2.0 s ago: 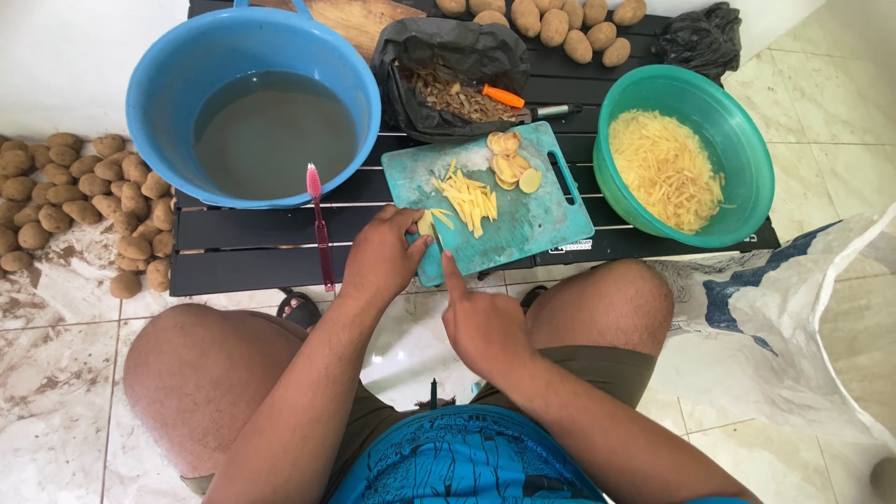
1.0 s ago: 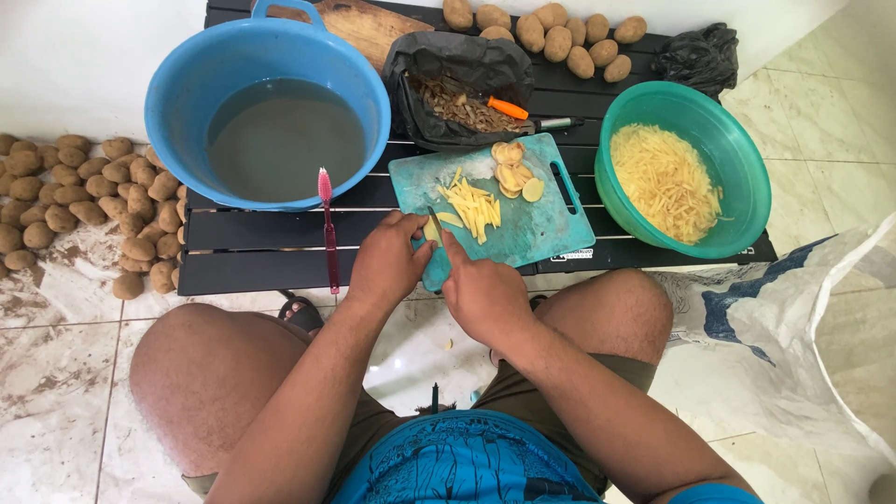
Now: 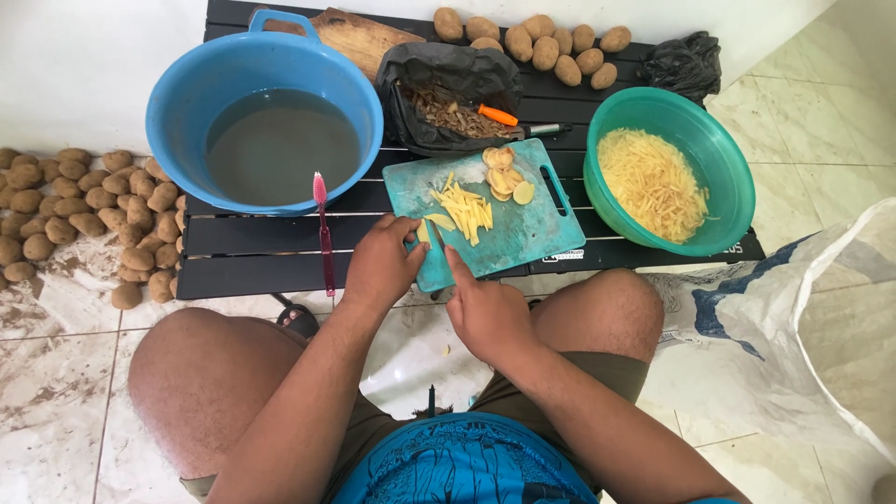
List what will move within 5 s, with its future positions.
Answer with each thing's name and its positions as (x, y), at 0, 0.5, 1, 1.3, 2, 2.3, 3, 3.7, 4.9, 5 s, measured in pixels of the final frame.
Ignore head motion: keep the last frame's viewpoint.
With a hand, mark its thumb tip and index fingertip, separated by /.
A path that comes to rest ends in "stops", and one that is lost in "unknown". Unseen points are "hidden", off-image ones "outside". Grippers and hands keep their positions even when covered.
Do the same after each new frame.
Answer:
small kitchen knife: (444, 246) (431, 233) (444, 266) (444, 246) (428, 233) (439, 265) (432, 242) (437, 263) (425, 241) (429, 250)
right hand: (459, 295)/(452, 249) (442, 279)/(439, 235) (459, 319)/(452, 267) (458, 299)/(454, 248) (440, 281)/(434, 233) (452, 321)/(445, 270) (448, 294)/(441, 246) (449, 320)/(444, 267) (435, 294)/(431, 245) (440, 308)/(434, 258)

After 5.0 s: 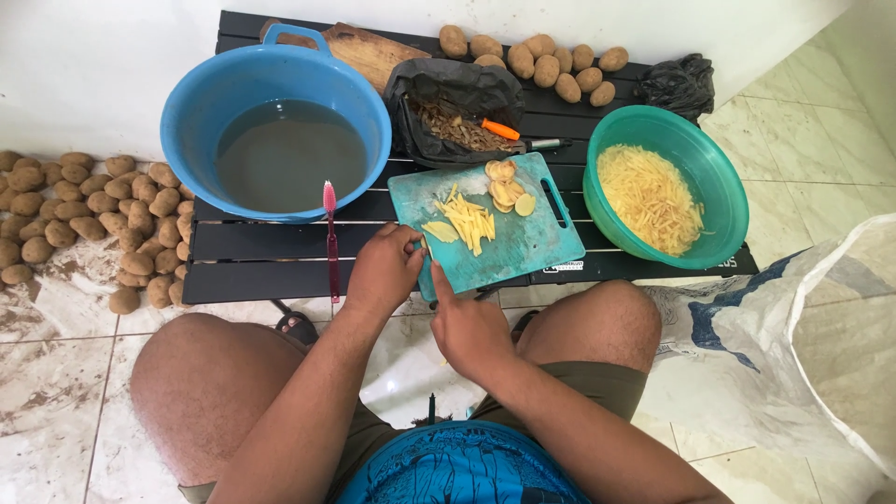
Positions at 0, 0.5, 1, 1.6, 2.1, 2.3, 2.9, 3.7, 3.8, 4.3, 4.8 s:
small kitchen knife: (431, 258) (442, 261) (428, 251) (443, 276) (441, 271) (456, 256) (470, 257) (534, 192) (528, 191) (496, 235) (460, 258)
round potato slice: (525, 204) (525, 204) (525, 204) (525, 204) (525, 204) (525, 204) (525, 204) (530, 205) (526, 204) (481, 241) (429, 254)
left hand: (419, 258)/(419, 242) (419, 258)/(418, 242) (417, 255)/(418, 242) (419, 256)/(418, 244) (411, 257)/(413, 235) (411, 258)/(414, 239) (437, 262)/(453, 245) (447, 251)/(443, 243) (444, 251)/(443, 241) (468, 259)/(455, 225) (424, 257)/(424, 228)
right hand: (441, 315)/(436, 266) (455, 311)/(450, 261) (437, 301)/(436, 254) (458, 327)/(450, 279) (465, 312)/(450, 275) (477, 295)/(463, 256) (490, 281)/(476, 257) (544, 216)/(541, 185) (538, 211)/(536, 179) (488, 247)/(495, 245) (479, 285)/(469, 258)

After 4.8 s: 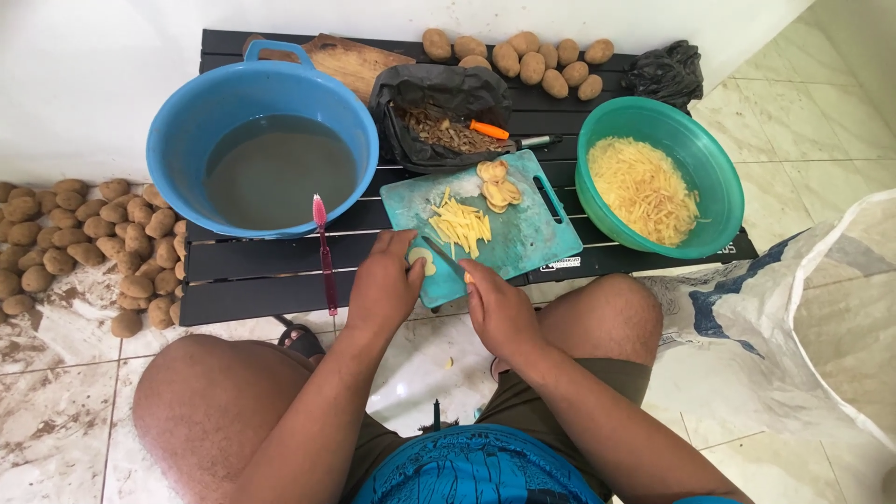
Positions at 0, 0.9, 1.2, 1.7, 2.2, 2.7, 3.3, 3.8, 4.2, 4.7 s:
small kitchen knife: (452, 263) (451, 264) (448, 262) (448, 263) (447, 261) (448, 261) (442, 251) (436, 251) (448, 279) (436, 257)
right hand: (473, 289)/(462, 262) (471, 309)/(458, 266) (467, 309)/(454, 264) (464, 312)/(452, 264) (463, 311)/(450, 263) (465, 310)/(452, 263) (458, 295)/(448, 253) (452, 298)/(445, 253) (465, 334)/(457, 283) (453, 305)/(446, 259)

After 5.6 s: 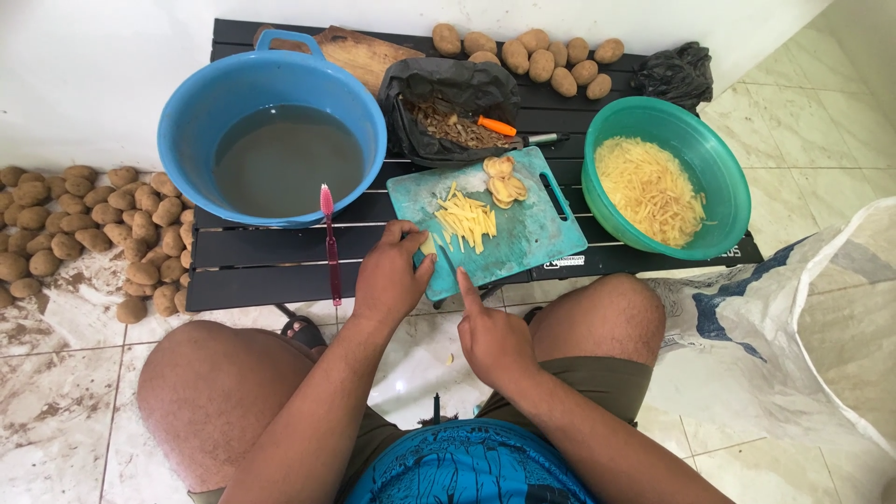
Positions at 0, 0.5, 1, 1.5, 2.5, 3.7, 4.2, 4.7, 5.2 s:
small kitchen knife: (455, 267) (436, 242) (441, 263) (454, 257) (447, 278) (435, 257) (454, 260) (431, 244) (442, 276)
right hand: (469, 319)/(464, 270) (452, 284)/(446, 242) (456, 316)/(451, 268) (466, 306)/(461, 258) (463, 331)/(455, 279) (445, 308)/(441, 262) (467, 309)/(462, 260) (444, 283)/(439, 244) (457, 332)/(450, 281)

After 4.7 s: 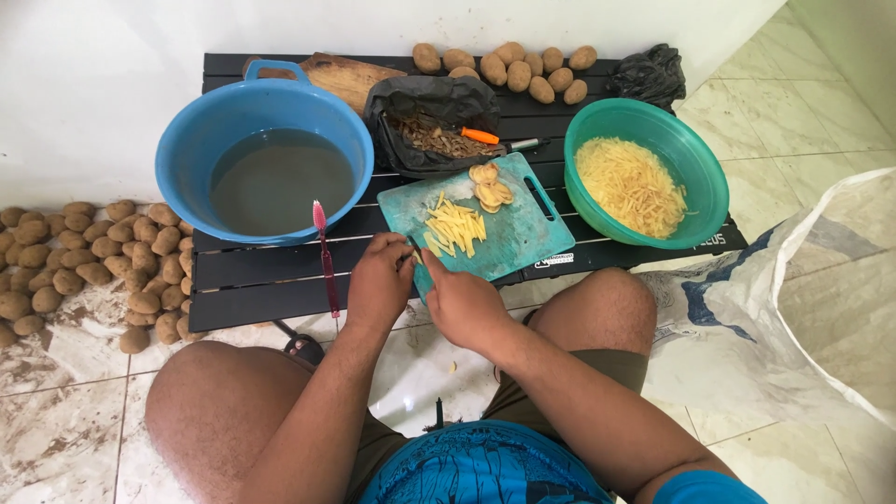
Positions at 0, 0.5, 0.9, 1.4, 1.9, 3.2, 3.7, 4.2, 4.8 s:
small kitchen knife: (420, 252) (433, 282) (430, 266) (422, 261) (422, 265) (455, 248) (529, 233) (543, 229) (526, 256)
potato slice with brown edge: hidden hidden hidden hidden hidden hidden hidden (505, 176) (466, 189)
left hand: (411, 262)/(411, 251) (410, 263)/(409, 253) (411, 262)/(411, 254) (414, 262)/(415, 256) (412, 264)/(414, 256) (408, 261)/(410, 251) (482, 216)/(485, 204) (494, 198)/(501, 190) (452, 193)/(456, 186)
right hand: (435, 289)/(428, 251) (451, 335)/(441, 286) (446, 313)/(437, 269) (444, 305)/(433, 263) (435, 310)/(427, 267) (477, 290)/(462, 249) (538, 271)/(532, 231) (550, 262)/(547, 226) (532, 280)/(521, 238)

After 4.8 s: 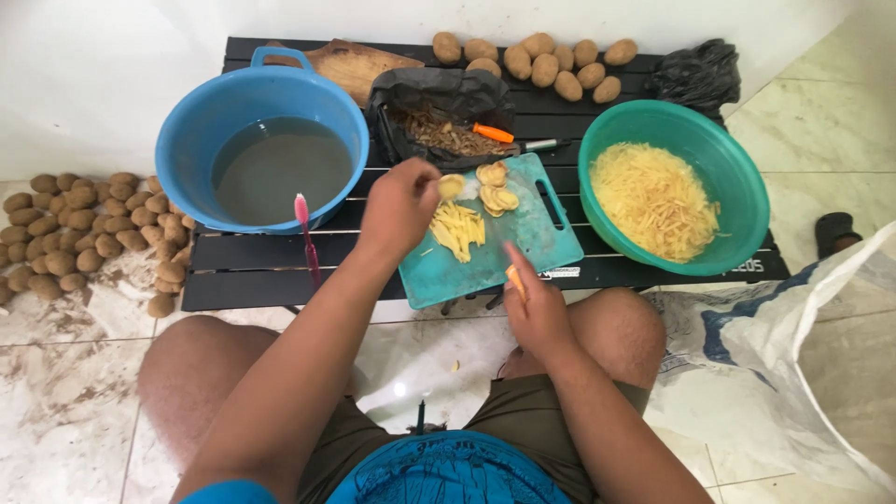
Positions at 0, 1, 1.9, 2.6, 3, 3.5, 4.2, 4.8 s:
small kitchen knife: (508, 263) (439, 269) (420, 256) (422, 264) (416, 258) (412, 249) (415, 261) (415, 246)
potato slice with brown edge: (449, 186) (408, 246) stops
left hand: (434, 190)/(439, 182) (395, 264)/(412, 250) (410, 264)/(404, 246) stops
right hand: (511, 289)/(505, 244) (455, 307)/(444, 265) (435, 299)/(430, 257) (434, 318)/(431, 267) (430, 314)/(426, 261) (421, 300)/(420, 250) (427, 316)/(422, 264) (422, 298)/(422, 247)

